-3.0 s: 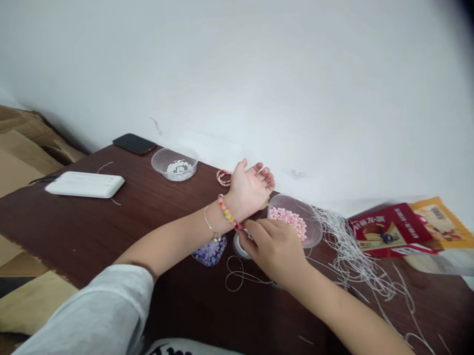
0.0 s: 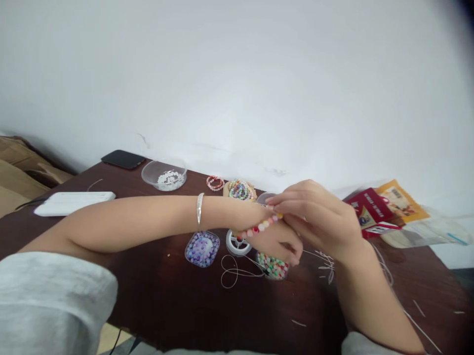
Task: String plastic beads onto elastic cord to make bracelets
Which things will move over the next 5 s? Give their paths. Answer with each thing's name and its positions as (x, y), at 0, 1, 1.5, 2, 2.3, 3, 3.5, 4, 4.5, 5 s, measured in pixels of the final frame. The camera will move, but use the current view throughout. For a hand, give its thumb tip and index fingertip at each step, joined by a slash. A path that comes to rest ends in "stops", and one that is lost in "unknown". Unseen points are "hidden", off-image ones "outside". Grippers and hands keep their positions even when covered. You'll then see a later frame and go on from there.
red, pink and yellow bead bracelet: (261, 226) (218, 187) hidden hidden hidden hidden hidden hidden hidden hidden
green, white and orange bead bracelet: (238, 188) (238, 188) (241, 185) (237, 175) (252, 183) (245, 182) (247, 185) (247, 186) (247, 185) (245, 179)
right hand: (287, 215)/(273, 213) (264, 194)/(261, 186) (265, 195)/(261, 190) (262, 192)/(257, 183) (256, 194)/(250, 188) (263, 188)/(260, 187) (265, 185)/(262, 187) (265, 186)/(261, 188) (262, 188)/(259, 189) (262, 193)/(259, 177)

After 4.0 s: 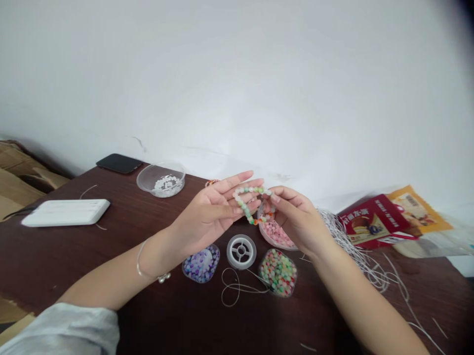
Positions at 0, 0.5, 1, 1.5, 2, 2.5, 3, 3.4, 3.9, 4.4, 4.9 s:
left hand: (245, 208)/(253, 174) (241, 196)/(249, 174) (232, 187)/(238, 161) (235, 195)/(244, 169) (246, 210)/(261, 189) (255, 216)/(258, 195) (254, 213)/(257, 192) (245, 208)/(256, 190) (237, 217)/(258, 190) (249, 217)/(254, 181) (250, 206)/(256, 192)
right hand: (270, 197)/(265, 198) (267, 198)/(263, 199) (267, 204)/(263, 185) (270, 204)/(267, 181) (272, 201)/(272, 180) (266, 206)/(266, 183) (267, 207)/(268, 183) (273, 198)/(274, 181) (266, 198)/(265, 189) (264, 201)/(265, 189) (277, 197)/(278, 187)

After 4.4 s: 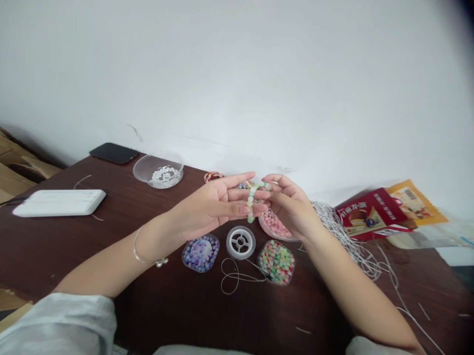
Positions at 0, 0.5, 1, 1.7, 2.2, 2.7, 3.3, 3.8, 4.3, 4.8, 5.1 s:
green, white and orange bead bracelet: (257, 200) (259, 198) (255, 204) (213, 185) (195, 210) (200, 213) (200, 184) (203, 182) (210, 178) stops
pastel blue and green bead bracelet: hidden hidden hidden hidden hidden hidden hidden hidden (239, 181) (253, 189) (268, 231)
yellow bead bracelet: hidden hidden hidden hidden hidden hidden hidden hidden hidden (243, 191) (257, 241)
left hand: (251, 209)/(255, 173) (252, 198)/(257, 184) (248, 186)/(249, 203) (231, 182)/(244, 159) (243, 213)/(242, 221) (244, 176)/(254, 181) (223, 194)/(231, 181) (176, 212)/(183, 211) (181, 220)/(189, 220) (204, 209)/(209, 207) (270, 234)/(266, 236)
right hand: (266, 193)/(266, 181) (280, 189)/(281, 179) (275, 191)/(274, 182) (266, 194)/(262, 187) (314, 172)/(314, 167) (292, 187)/(291, 186) (218, 197)/(221, 203) (205, 175)/(214, 178) (235, 178)/(240, 174) (255, 181)/(256, 186) (274, 222)/(272, 225)

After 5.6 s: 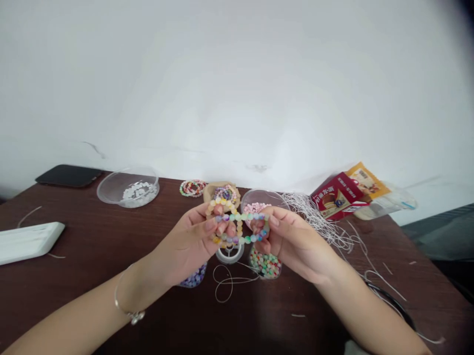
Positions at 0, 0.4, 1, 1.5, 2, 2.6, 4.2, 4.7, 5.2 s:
pastel blue and green bead bracelet: (242, 229) (229, 209) (236, 205) (233, 204) (232, 204) (249, 208) (171, 242) (209, 217) (225, 198)
yellow bead bracelet: (224, 223) (201, 208) (205, 210) (203, 210) (203, 209) (208, 194) (204, 199) stops
left hand: (218, 221)/(220, 216) (196, 205)/(198, 201) (195, 199)/(202, 194) (201, 204)/(203, 196) (206, 204)/(209, 192) (220, 197)/(216, 201) (228, 229)/(224, 237) (224, 162)/(223, 168) (246, 183)/(247, 180)
right hand: (268, 217)/(265, 223) (251, 191)/(239, 202) (259, 194)/(250, 199) (256, 195)/(247, 199) (253, 196)/(248, 198) (256, 191)/(253, 188) unknown

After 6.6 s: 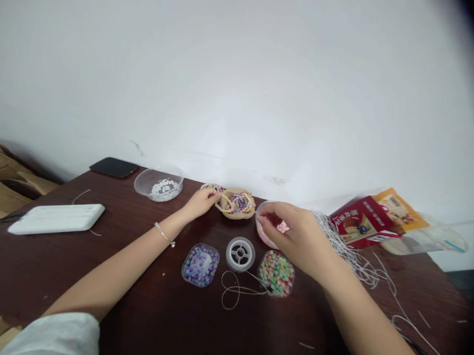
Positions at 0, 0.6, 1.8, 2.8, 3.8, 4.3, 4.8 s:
yellow bead bracelet: (223, 201) (222, 188) (211, 189) stops
pink and yellow bead bracelet: hidden hidden (243, 200) (205, 190) (208, 205) (183, 211) (183, 216)
pale pink bead bracelet: hidden hidden (250, 209) (275, 202) (260, 216) (258, 218) (255, 222)
left hand: (224, 195)/(218, 202) (193, 160)/(232, 173) (245, 188)/(242, 194) (242, 197)/(240, 146) (231, 179)/(231, 178) (239, 190)/(237, 193) (229, 175)/(235, 187)
right hand: (263, 219)/(259, 222) (271, 216)/(268, 216) (257, 203)/(257, 196) (278, 194)/(283, 200) (264, 205)/(266, 208) (263, 207)/(264, 209) (261, 207)/(261, 211)

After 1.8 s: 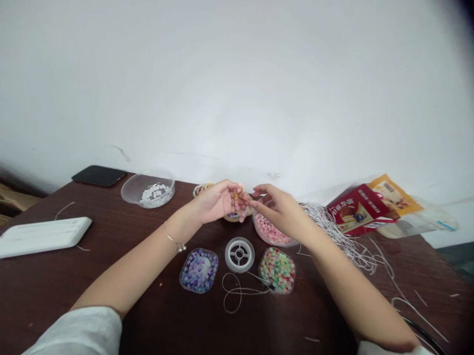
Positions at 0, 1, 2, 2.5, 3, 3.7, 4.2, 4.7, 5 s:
pink and yellow bead bracelet: (237, 200) (194, 194) (201, 208) (174, 218) (175, 223) (191, 217) (209, 205) (243, 198) (250, 190)
pale pink bead bracelet: (245, 209) (270, 200) (256, 217) (254, 219) (251, 223) (245, 224) (249, 228) (254, 231) (265, 217)
left hand: (238, 188)/(236, 194) (234, 198)/(229, 144) (223, 179)/(223, 178) (233, 190)/(230, 193) (220, 175)/(227, 187) (212, 173)/(208, 175) (233, 174)/(231, 173) (244, 196)/(253, 174) (247, 185)/(253, 179)
right hand: (252, 202)/(251, 195) (272, 191)/(279, 198) (259, 204)/(261, 207) (258, 207)/(259, 209) (256, 207)/(256, 212) (227, 230)/(230, 212) (228, 212)/(230, 214) (245, 195)/(247, 206) (262, 190)/(259, 203)

